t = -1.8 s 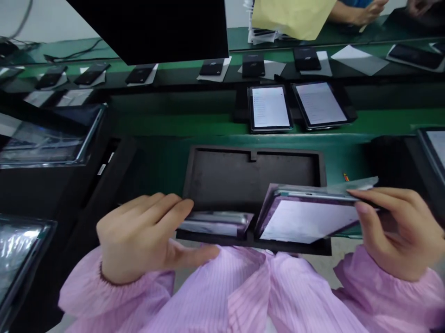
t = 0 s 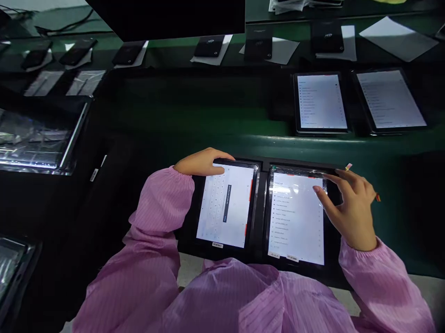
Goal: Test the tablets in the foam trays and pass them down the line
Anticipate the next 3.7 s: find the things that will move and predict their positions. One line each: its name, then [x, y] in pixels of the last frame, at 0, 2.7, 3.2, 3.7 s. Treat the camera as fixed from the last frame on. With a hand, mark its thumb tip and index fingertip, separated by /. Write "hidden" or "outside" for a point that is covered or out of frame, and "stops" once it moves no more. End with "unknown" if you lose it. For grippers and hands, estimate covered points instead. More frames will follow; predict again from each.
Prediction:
tablet in clear film: [226, 205] [151, 273] [139, 272] [156, 258]
small test card with orange tab: [378, 197] [168, 244] [167, 232] hidden
left hand: [221, 169]/[235, 161] [146, 241]/[129, 242] [136, 232]/[113, 239] [136, 220]/[107, 239]
right hand: [312, 190]/[320, 176] [153, 281]/[185, 256] [150, 273]/[183, 249] [124, 282]/[162, 255]

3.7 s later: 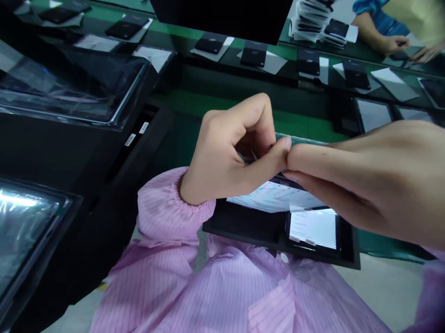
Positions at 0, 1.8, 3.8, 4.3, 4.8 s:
tablet in clear film: [271, 192] [250, 170] [359, 149] stops
tablet in clear film: [313, 228] [313, 228] [364, 226] [360, 229] [355, 222]
left hand: [295, 143]/[263, 159] [263, 108]/[257, 115] [422, 191]/[429, 191] [417, 191]/[418, 193] [402, 181]/[399, 184]

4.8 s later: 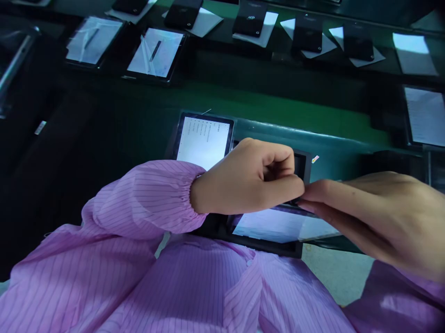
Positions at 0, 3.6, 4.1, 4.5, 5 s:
tablet in clear film: [204, 142] [195, 98] [216, 75] [234, 54] [234, 54]
tablet in clear film: [282, 223] [266, 134] [275, 79] [291, 88] [291, 88]
black foam tray: [226, 223] [231, 130] [298, 94] [261, 91] [261, 91]
tablet in clear film: [92, 40] hidden outside [182, 140] [174, 193]
tablet in clear film: [156, 52] hidden [200, 56] [291, 193] [277, 197]
black foam tray: [122, 54] hidden [135, 47] [236, 173] [229, 198]
small test card with orange tab: hidden [270, 156] [281, 103] [367, 219] [321, 193]

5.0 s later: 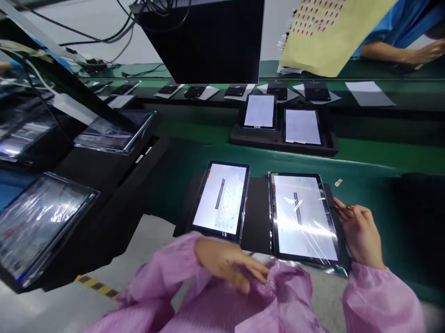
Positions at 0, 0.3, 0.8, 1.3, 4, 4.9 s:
tablet in clear film: [221, 199] [220, 197] [208, 179] [226, 206] [219, 208] [211, 194]
tablet in clear film: [303, 217] [303, 217] [303, 217] [298, 213] [299, 228] [299, 228]
small test card with orange tab: [349, 208] [344, 194] [253, 174] [307, 218] [276, 184] [256, 164]
left hand: [253, 264]/[266, 260] [221, 148]/[222, 155] [194, 122]/[207, 146] [209, 153]/[220, 161] [211, 152]/[216, 170] [187, 147]/[206, 163]
right hand: [351, 207]/[355, 210] [348, 196]/[354, 199] [259, 166]/[262, 175] [309, 219]/[308, 222] [279, 182]/[286, 187] [261, 159]/[264, 165]

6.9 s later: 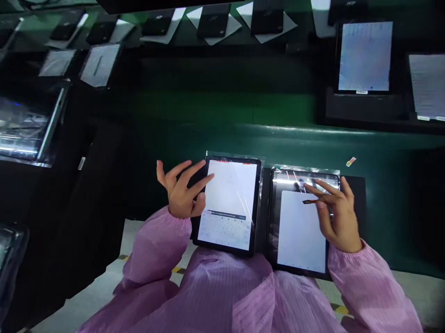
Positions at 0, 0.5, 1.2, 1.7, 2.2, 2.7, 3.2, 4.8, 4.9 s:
small test card with orange tab: [310, 202] [295, 198] [294, 197] [297, 199] [361, 218] [338, 213] [351, 215] hidden [245, 171]
left hand: [204, 196]/[215, 180] [214, 183]/[223, 170] [212, 181]/[225, 169] [212, 179]/[227, 168] [247, 190]/[256, 174] [236, 190]/[248, 175] [246, 196]/[254, 184] [205, 180]/[217, 184] [212, 183]/[211, 184]
right hand: [316, 204]/[315, 206] [300, 199]/[299, 201] [299, 197]/[294, 195] [303, 200]/[297, 198] [366, 223]/[365, 226] [343, 215]/[341, 215] [351, 218]/[354, 222] unknown

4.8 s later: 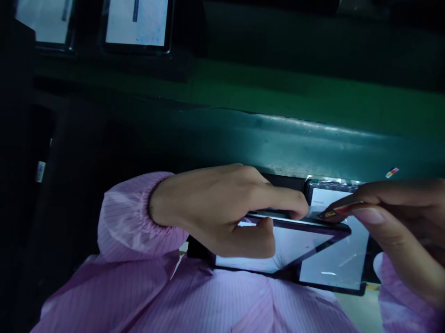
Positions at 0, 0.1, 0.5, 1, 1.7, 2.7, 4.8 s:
tablet in clear film: [285, 242] [275, 245] [257, 241] [251, 243] [248, 242] [249, 239] [278, 257]
tablet in clear film: [336, 245] [336, 245] [336, 245] [336, 245] [336, 245] [336, 245] [377, 253]
small test card with orange tab: hidden [325, 212] [287, 206] [246, 207] [246, 209] [239, 205] hidden
left hand: [267, 227]/[290, 238] [277, 230]/[279, 235] [260, 195]/[238, 196] [241, 191]/[217, 199] [243, 192]/[219, 202] [242, 187]/[222, 197] [396, 204]/[413, 210]

